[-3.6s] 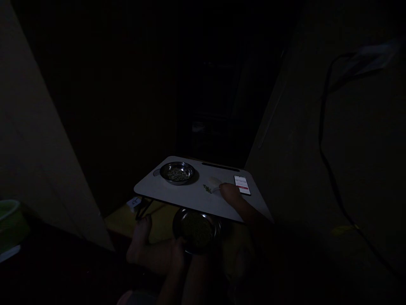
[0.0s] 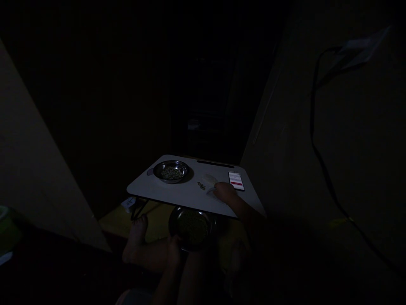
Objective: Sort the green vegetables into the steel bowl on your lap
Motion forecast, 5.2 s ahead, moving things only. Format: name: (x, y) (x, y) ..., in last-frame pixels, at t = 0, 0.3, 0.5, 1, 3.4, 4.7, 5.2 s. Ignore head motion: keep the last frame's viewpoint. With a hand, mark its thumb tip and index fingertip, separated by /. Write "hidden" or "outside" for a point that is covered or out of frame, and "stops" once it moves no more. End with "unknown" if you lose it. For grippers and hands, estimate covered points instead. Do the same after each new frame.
left hand: (181, 235)/(182, 234) (181, 233)/(181, 228) (173, 235)/(163, 226) (147, 221)/(147, 220) (166, 229)/(170, 228) unknown
right hand: (214, 192)/(217, 190) (214, 191)/(217, 190) (212, 191)/(216, 190) (211, 191)/(215, 191) (218, 184)/(219, 187) (215, 184)/(211, 183) (216, 179)/(213, 179)

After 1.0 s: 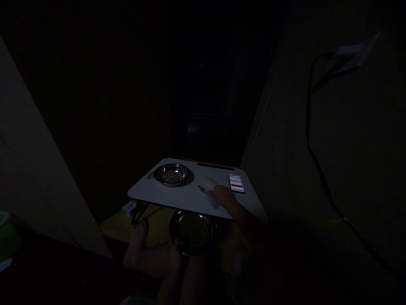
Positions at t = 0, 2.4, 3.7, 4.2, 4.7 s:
small translucent plastic bag: (211, 189) (213, 189) (209, 183) stops
large steel bowl of green vegetables: (193, 232) (193, 232) hidden hidden (195, 245)
left hand: (147, 225)/(148, 225) (167, 233)/(171, 232) unknown
right hand: (211, 194)/(216, 194) (218, 187)/(219, 190) (215, 187)/(212, 186) (216, 182)/(213, 182) (214, 189)/(212, 186)

